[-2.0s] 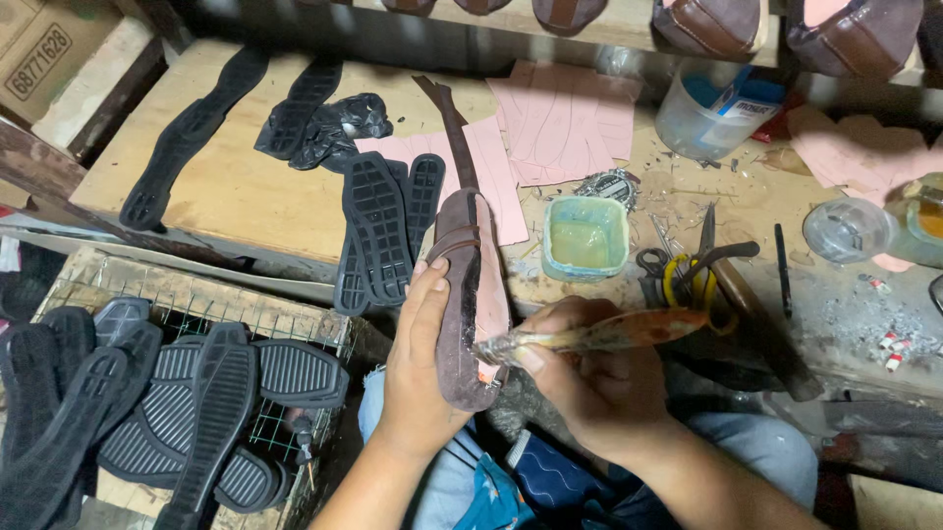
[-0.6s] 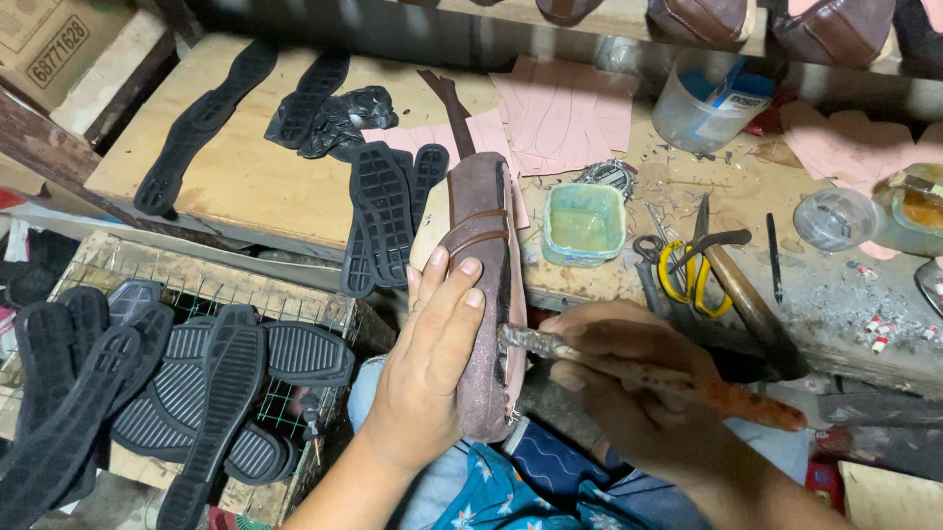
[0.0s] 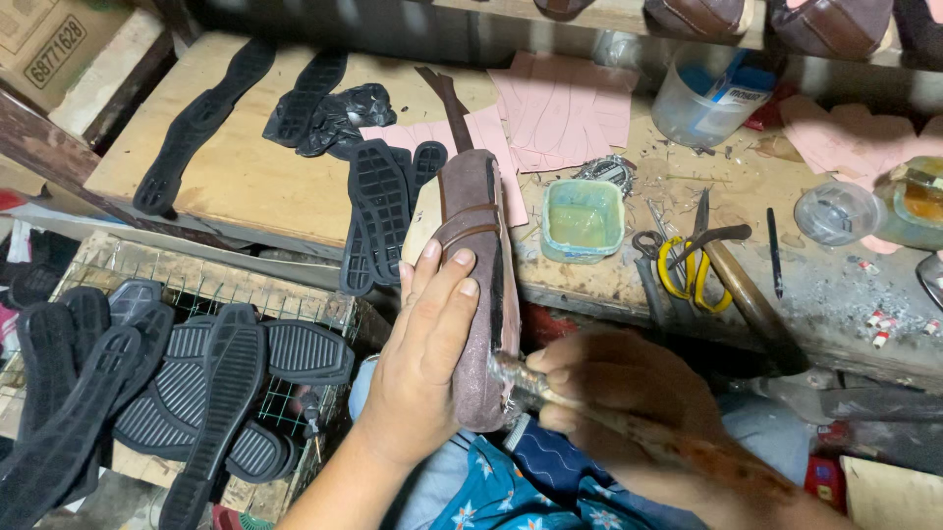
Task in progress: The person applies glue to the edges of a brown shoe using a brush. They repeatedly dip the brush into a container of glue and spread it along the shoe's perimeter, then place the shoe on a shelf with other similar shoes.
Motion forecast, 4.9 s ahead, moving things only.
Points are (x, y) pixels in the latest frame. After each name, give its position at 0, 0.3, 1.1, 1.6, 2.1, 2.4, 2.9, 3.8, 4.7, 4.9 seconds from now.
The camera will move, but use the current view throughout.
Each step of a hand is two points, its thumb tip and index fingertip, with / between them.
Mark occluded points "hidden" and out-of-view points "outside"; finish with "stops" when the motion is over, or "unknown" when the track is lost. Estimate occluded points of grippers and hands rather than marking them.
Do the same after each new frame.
brown suede shoe with pink underside: (480, 289) (487, 294) (479, 296) (493, 315) (493, 319) (496, 318) (500, 313) (499, 318) (499, 337) (499, 354)
glue brush with orange-tipped handle: (648, 434) (657, 390) (640, 472) (675, 447) (670, 477) (686, 468) (672, 443) (678, 469) (664, 460) (666, 478)
left hand: (489, 349)/(472, 279) (510, 356)/(479, 287) (496, 362)/(466, 277) (519, 380)/(480, 285) (518, 386)/(478, 286) (521, 381)/(483, 280) (520, 376)/(488, 277) (527, 375)/(479, 268) (539, 408)/(491, 277) (545, 425)/(502, 293)
right hand: (553, 424)/(560, 382) (574, 388)/(587, 343) (560, 453)/(574, 422) (600, 432)/(604, 395) (589, 461)/(593, 429) (599, 436)/(600, 412) (594, 423)/(598, 397) (593, 436)/(602, 418) (583, 435)/(588, 406) (569, 432)/(581, 415)

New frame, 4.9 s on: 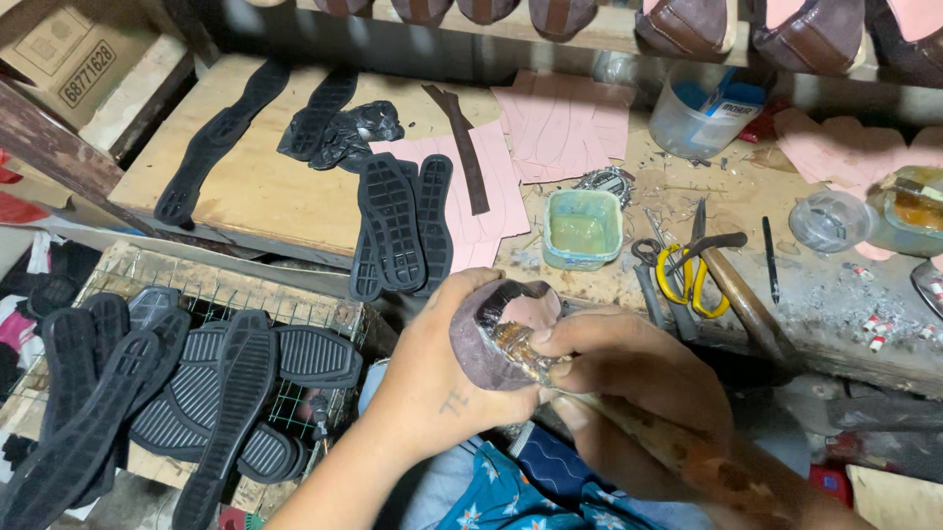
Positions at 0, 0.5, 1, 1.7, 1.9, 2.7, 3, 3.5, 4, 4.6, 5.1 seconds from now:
brown suede shoe with pink underside: (498, 333) (509, 341) (511, 349) (517, 358) (554, 417) outside outside outside outside outside outside
glue brush with orange-tipped handle: (637, 424) (644, 387) (665, 393) (697, 412) outside hidden outside outside outside outside outside
left hand: (538, 394)/(500, 280) (551, 402)/(518, 292) (552, 416)/(522, 307) (563, 431)/(534, 313) (632, 527)/(552, 316) outside/(629, 432) outside/(622, 411) outside/(626, 405) outside/(597, 391) outside/(616, 398) outside/(601, 394)
right hand: (556, 392)/(564, 372) (568, 367)/(575, 343) (587, 376)/(592, 350) (604, 397)/(615, 368) (660, 486)/(687, 430) outside outside outside outside outside outside

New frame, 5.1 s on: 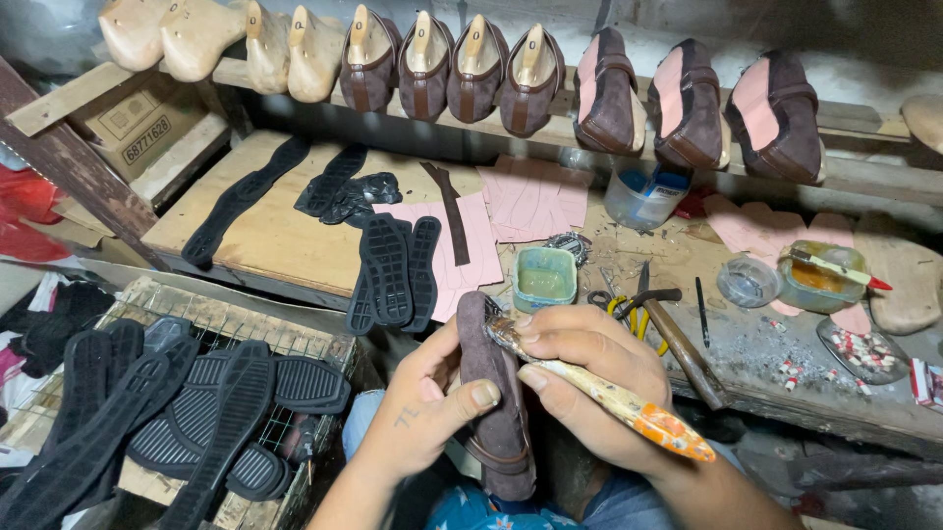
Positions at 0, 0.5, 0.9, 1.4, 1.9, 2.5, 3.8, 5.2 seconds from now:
brown suede shoe with pink underside: (495, 393) (496, 392) (479, 390) (456, 427) (454, 409) (494, 410) (484, 412) (486, 411)
glue brush with orange-tipped handle: (601, 390) (586, 389) (584, 361) (557, 264) (544, 258) (562, 308) (529, 330) (526, 361)
left hand: (492, 393)/(495, 312) (482, 373)/(496, 322) (436, 346)/(465, 324) (396, 369)/(460, 369) (407, 358)/(455, 354) (453, 361)/(489, 368) (452, 367)/(478, 350) (454, 363)/(482, 355)
right hand: (535, 377)/(536, 346) (530, 379)/(524, 350) (527, 371)/(524, 350) (544, 270)/(556, 256) (531, 266)/(538, 261) (537, 317)/(536, 301) (503, 336)/(503, 323) (503, 365)/(501, 351)

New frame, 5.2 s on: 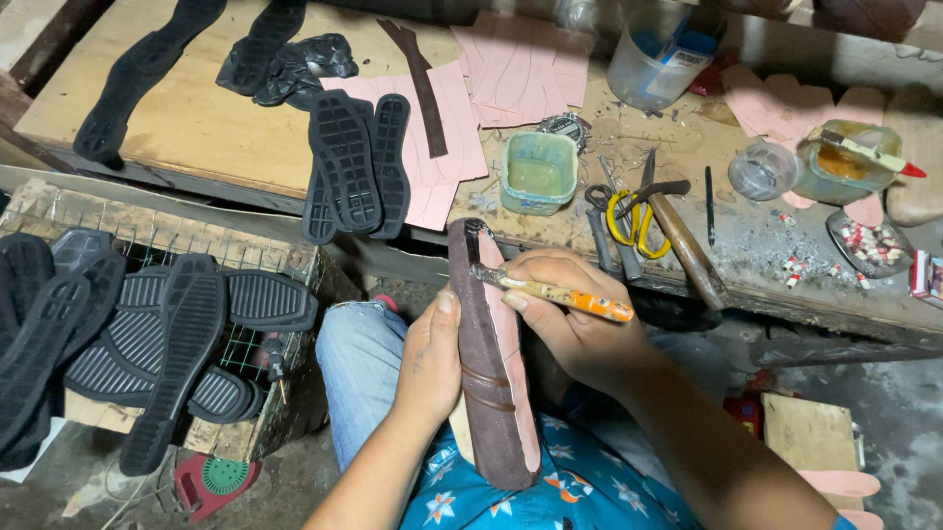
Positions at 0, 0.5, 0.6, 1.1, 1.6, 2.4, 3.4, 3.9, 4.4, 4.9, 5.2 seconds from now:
brown suede shoe with pink underside: (491, 353) (488, 352) (488, 353) (490, 349) (489, 351) (488, 348) (474, 342) (463, 344) (483, 350) (502, 348) (507, 348)
glue brush with orange-tipped handle: (553, 293) (549, 310) (548, 312) (563, 294) (559, 309) (557, 322) (549, 143) (574, 141) (595, 202) (572, 253) (574, 250)
left hand: (445, 296)/(480, 277) (439, 294)/(481, 302) (436, 292)/(479, 302) (440, 292)/(482, 286) (440, 291)/(479, 288) (439, 290)/(482, 302) (424, 306)/(478, 306) (415, 309)/(459, 306) (440, 310)/(484, 310) (465, 303)/(500, 301) (472, 309)/(505, 293)
right hand: (518, 299)/(516, 278) (515, 316)/(509, 299) (515, 319)/(510, 300) (525, 296)/(529, 277) (517, 311)/(520, 294) (527, 326)/(519, 309) (534, 163)/(547, 147) (555, 154)/(566, 151) (581, 205)/(573, 209) (541, 272)/(541, 266) (547, 262)/(547, 253)

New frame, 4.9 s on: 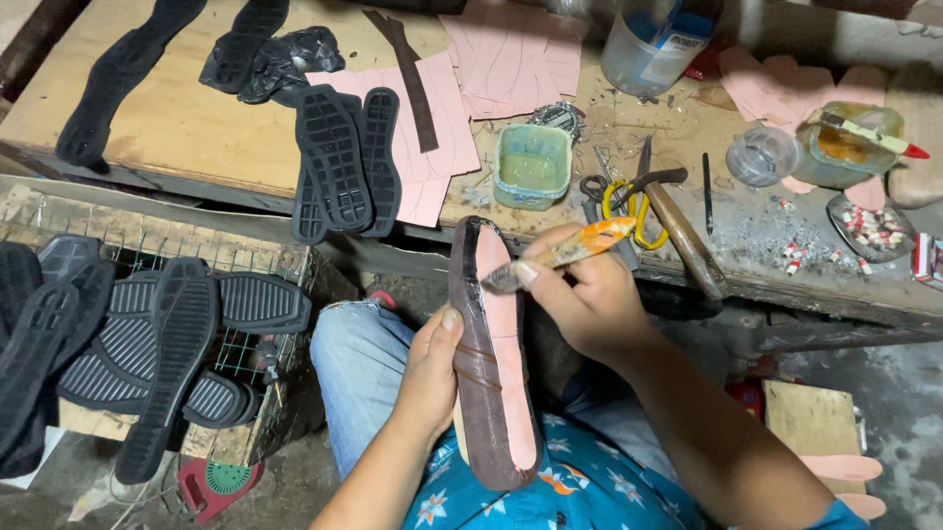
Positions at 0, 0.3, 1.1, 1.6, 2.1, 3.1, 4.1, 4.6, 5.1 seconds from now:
glue brush with orange-tipped handle: (560, 255) (562, 251) (551, 275) (550, 288) (550, 297) (581, 280) (565, 305) (567, 315) (566, 323)
left hand: (450, 309)/(488, 304) (458, 315)/(494, 295) (455, 314)/(479, 283) (451, 311)/(481, 289) (446, 306)/(483, 305) (473, 316)/(490, 283) (454, 308)/(482, 284) (448, 304)/(482, 291) (444, 302)/(476, 293)
right hand: (528, 275)/(529, 268) (533, 265)/(534, 255) (523, 292)/(518, 277) (523, 307)/(518, 292) (521, 315)/(516, 304) (542, 289)/(548, 269) (530, 315)/(531, 300) (532, 324)/(530, 315) (532, 334)/(529, 322)

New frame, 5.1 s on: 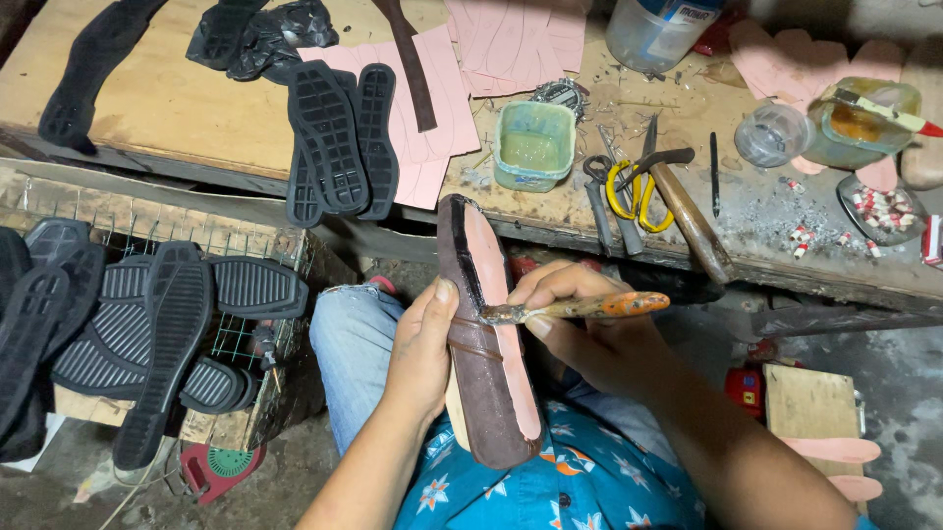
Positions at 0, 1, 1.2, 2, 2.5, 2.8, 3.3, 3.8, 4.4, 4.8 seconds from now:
glue brush with orange-tipped handle: (575, 308) (584, 301) (582, 301) (589, 316) (591, 338) (589, 331) (584, 334) (584, 332) (584, 353) (593, 331)
left hand: (444, 286)/(478, 277) (457, 291)/(482, 262) (451, 288)/(479, 260) (458, 289)/(470, 252) (435, 280)/(472, 271) (440, 284)/(475, 270) (438, 282)/(475, 275) (443, 282)/(479, 278) stops
right hand: (538, 320)/(535, 307) (542, 310)/(543, 298) (542, 314)/(543, 305) (548, 327)/(551, 321) (549, 342)/(550, 324) (547, 334)/(549, 316) (542, 338)/(544, 323) (543, 335)/(545, 320) (539, 352)/(544, 340) (553, 352)/(556, 343)

